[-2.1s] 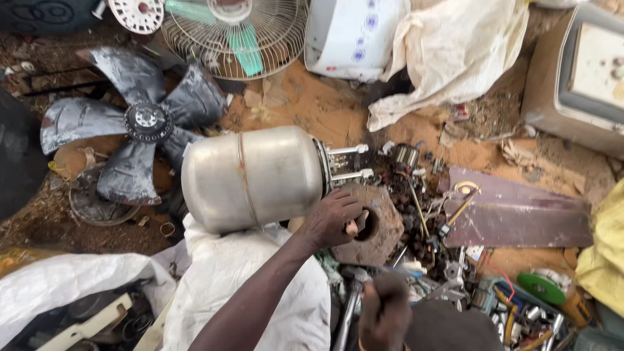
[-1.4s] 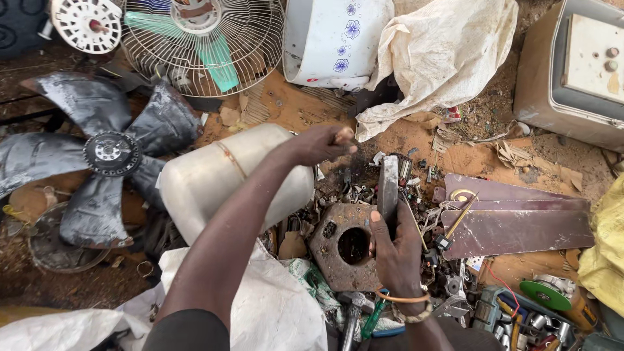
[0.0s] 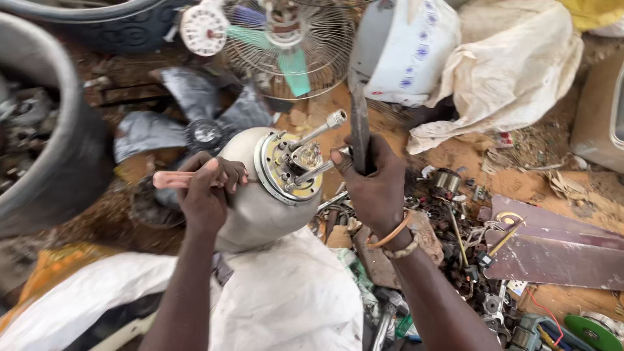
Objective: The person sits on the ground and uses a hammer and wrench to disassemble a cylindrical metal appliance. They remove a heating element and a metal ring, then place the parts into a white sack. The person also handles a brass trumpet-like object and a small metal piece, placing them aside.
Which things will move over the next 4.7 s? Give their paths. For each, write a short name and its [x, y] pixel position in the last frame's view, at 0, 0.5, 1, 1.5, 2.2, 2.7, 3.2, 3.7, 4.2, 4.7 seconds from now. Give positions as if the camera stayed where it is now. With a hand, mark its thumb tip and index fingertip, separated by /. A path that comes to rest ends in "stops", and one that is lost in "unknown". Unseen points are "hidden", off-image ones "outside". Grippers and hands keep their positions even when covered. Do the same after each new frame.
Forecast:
cylindrical steel tank with pipe fittings: [265, 187] [232, 218] [307, 216] [354, 189] [349, 192] [345, 188] [349, 189] [343, 188] [340, 190] [338, 193]
orange-handled screwdriver: [190, 179] [145, 227] [270, 215] [330, 199] [371, 158] [355, 146] [296, 155] [247, 226] stops
flat steel bar: [359, 122] [270, 262] [407, 302] [460, 256] [436, 308] [445, 292] [440, 293] [435, 295] [430, 296] [430, 296]
left hand: [213, 167]/[218, 181] [145, 217]/[150, 227] [291, 212]/[306, 204] [353, 198]/[352, 189] [393, 167]/[378, 154] [379, 156]/[362, 151] [319, 153]/[305, 149] [315, 206]/[308, 197] [373, 166]/[367, 154] [377, 172]/[370, 159]
right hand: [333, 158]/[346, 151] [267, 260]/[284, 238] [380, 288]/[396, 293] [428, 255]/[433, 257] [417, 316]/[431, 308] [433, 294]/[450, 287] [432, 258]/[435, 242] [427, 262]/[432, 247] [429, 229]/[428, 225] [389, 212]/[400, 215]

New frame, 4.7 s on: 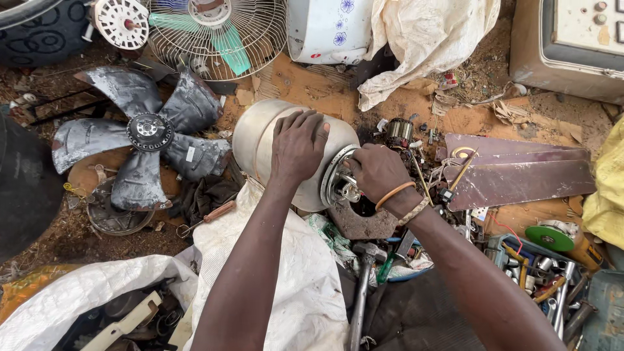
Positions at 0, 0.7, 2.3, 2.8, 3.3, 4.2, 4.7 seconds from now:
blue T-handle socket wrench: hidden outside outside outside outside [499, 258] [471, 231]
right hand: [347, 163]/[358, 165] [466, 267]/[469, 271] outside outside outside [544, 292]/[532, 272] [532, 249]/[528, 272]

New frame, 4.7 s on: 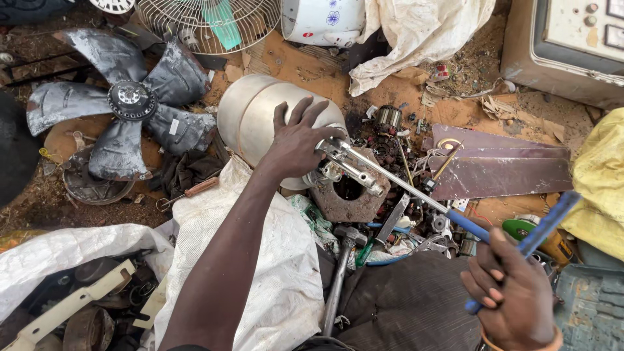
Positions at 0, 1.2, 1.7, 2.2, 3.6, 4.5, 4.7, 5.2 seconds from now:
blue T-handle socket wrench: [447, 212] [461, 184] [461, 180] hidden [486, 261] stops
left hand: [319, 156]/[340, 140] [338, 153]/[340, 137] [335, 149]/[342, 136] [330, 150]/[337, 125] [317, 155]/[330, 96] [317, 157]/[330, 97] stops
right hand: [501, 230]/[496, 252] [493, 192]/[506, 185] [492, 191]/[523, 177] [592, 249]/[593, 252] [329, 144]/[342, 136] stops

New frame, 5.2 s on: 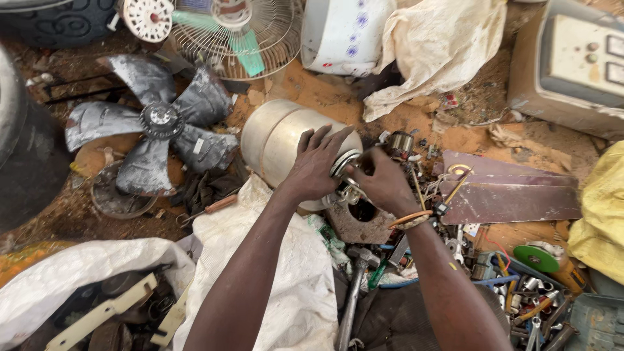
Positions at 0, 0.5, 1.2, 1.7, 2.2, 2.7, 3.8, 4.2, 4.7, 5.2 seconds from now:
left hand: [335, 181]/[349, 127] [340, 178]/[348, 128] [335, 183]/[347, 130] [338, 178]/[355, 156] [343, 182]/[346, 131] [320, 176]/[339, 134] [320, 173]/[341, 132] stops
right hand: [351, 167]/[360, 164] [355, 166]/[358, 166] [350, 170]/[357, 166] [489, 160]/[505, 150] [376, 117]/[377, 98] [344, 178]/[358, 171] [340, 179]/[349, 163] [338, 177]/[347, 164] [335, 175]/[347, 161] [347, 166]/[351, 162]

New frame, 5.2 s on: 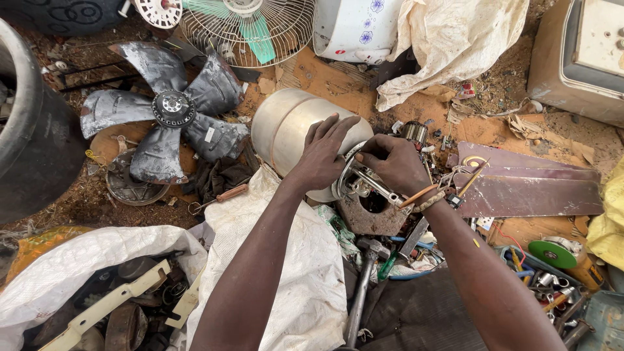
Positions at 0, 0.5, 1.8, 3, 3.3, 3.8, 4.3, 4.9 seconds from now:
green-handled screwdriver: [388, 264] [388, 264] [388, 264] [388, 264] [388, 264] [388, 264] [388, 264] [375, 263]
left hand: [334, 163]/[357, 119] [335, 160]/[358, 118] [340, 157]/[359, 116] [343, 160]/[362, 119] [347, 161]/[364, 122] [339, 167]/[363, 150] [328, 164]/[354, 140] [327, 164]/[351, 142]
right hand: [359, 158]/[364, 153] [360, 157]/[365, 153] [367, 159]/[365, 157] [396, 157]/[397, 157] [351, 254]/[356, 259] [348, 308]/[344, 299] [416, 261]/[418, 255] [374, 276]/[372, 272]

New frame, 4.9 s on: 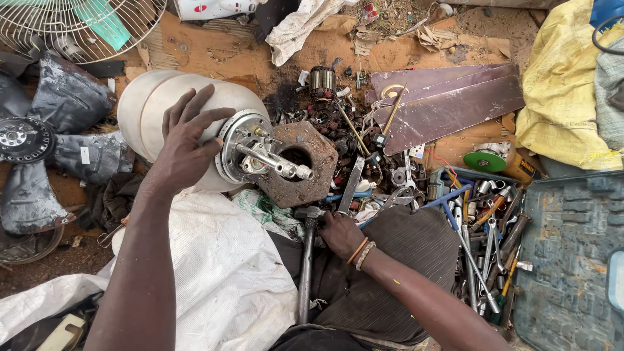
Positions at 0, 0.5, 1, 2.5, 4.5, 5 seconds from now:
green-handled screwdriver: [326, 224] [308, 261] [310, 94] [506, 225] [461, 265] [466, 251]
left hand: [216, 148]/[232, 115] [214, 149]/[235, 121] [231, 166]/[235, 119] [224, 171]/[218, 131] unknown
right hand: [328, 237]/[325, 233] [319, 268]/[302, 251] [321, 90]/[353, 57] [501, 229]/[518, 229] [461, 261]/[460, 256] [518, 272]/[521, 267]

